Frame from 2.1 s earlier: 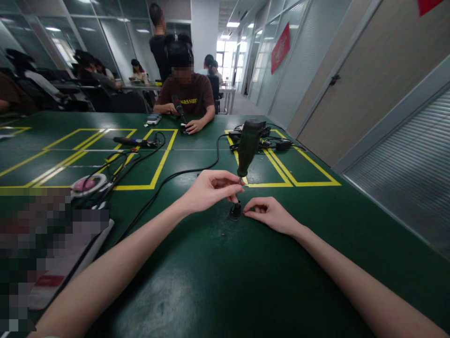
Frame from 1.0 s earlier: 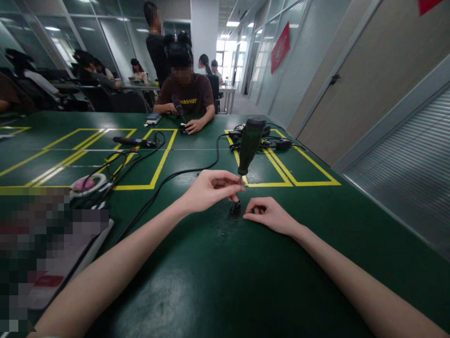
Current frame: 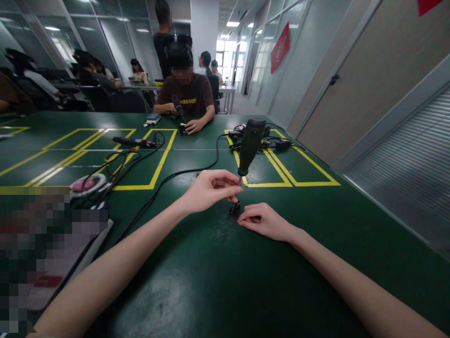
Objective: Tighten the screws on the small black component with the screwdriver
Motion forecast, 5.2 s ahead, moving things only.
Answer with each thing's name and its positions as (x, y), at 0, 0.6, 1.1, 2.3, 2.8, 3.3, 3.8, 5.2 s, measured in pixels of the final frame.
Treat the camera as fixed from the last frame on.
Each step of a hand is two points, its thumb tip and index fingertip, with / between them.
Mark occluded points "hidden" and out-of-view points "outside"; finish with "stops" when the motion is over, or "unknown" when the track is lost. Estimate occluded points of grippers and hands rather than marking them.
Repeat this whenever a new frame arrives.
right hand: (238, 223)/(237, 228) (240, 219)/(239, 226) (237, 220)/(236, 216) stops

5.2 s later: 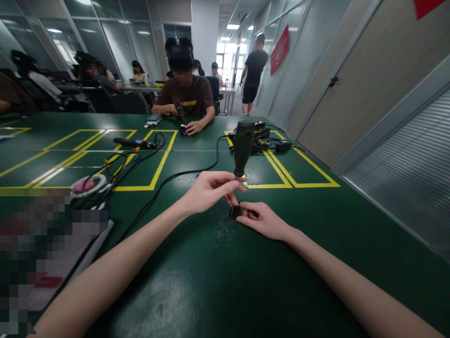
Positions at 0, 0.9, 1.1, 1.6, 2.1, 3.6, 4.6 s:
left hand: (245, 187)/(244, 187) (247, 188)/(241, 186) (243, 183)/(246, 186) (243, 187)/(244, 188) (240, 186)/(241, 190) (244, 188)/(232, 190) (240, 185)/(241, 170)

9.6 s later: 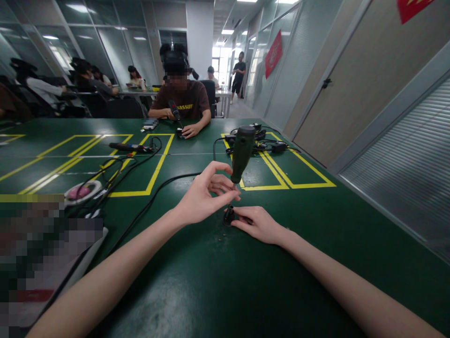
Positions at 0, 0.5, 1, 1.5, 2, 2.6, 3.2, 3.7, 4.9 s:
left hand: (239, 194)/(232, 176) (239, 194)/(236, 177) (241, 194)/(230, 175) (242, 195)/(231, 177) (239, 194)/(237, 177) (239, 193)/(239, 175) (239, 195)/(234, 194) (240, 198)/(229, 197) (248, 204)/(233, 197)

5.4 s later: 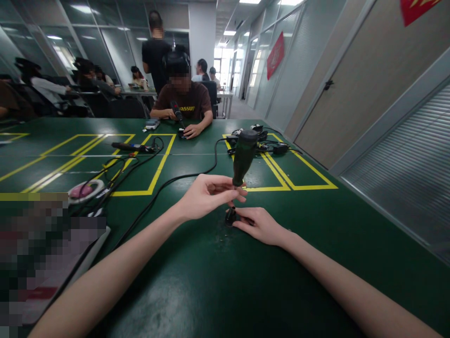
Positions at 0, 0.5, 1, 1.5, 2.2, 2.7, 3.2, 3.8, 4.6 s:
left hand: (245, 196)/(247, 191) (243, 192)/(244, 188) (246, 193)/(245, 189) (245, 192)/(246, 190) (244, 193)/(245, 189) (245, 193)/(240, 192) (244, 193)/(243, 191) (247, 195)/(235, 190) (246, 194)/(241, 193)

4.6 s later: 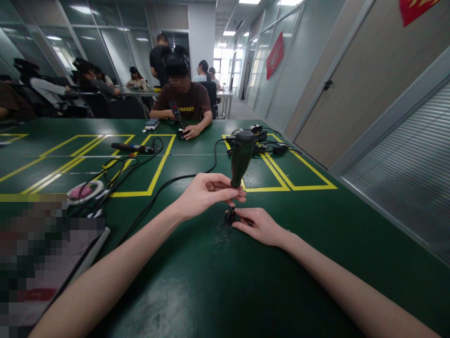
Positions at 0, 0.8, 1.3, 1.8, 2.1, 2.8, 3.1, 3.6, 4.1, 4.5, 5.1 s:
left hand: (245, 195)/(240, 194) (244, 196)/(243, 194) (244, 195)/(234, 191) (243, 193)/(243, 192) (245, 194)/(236, 193) (243, 194)/(242, 192) (244, 192)/(238, 192) (243, 192)/(241, 187) (242, 192)/(239, 181) (244, 194)/(233, 182) (245, 194)/(237, 182)

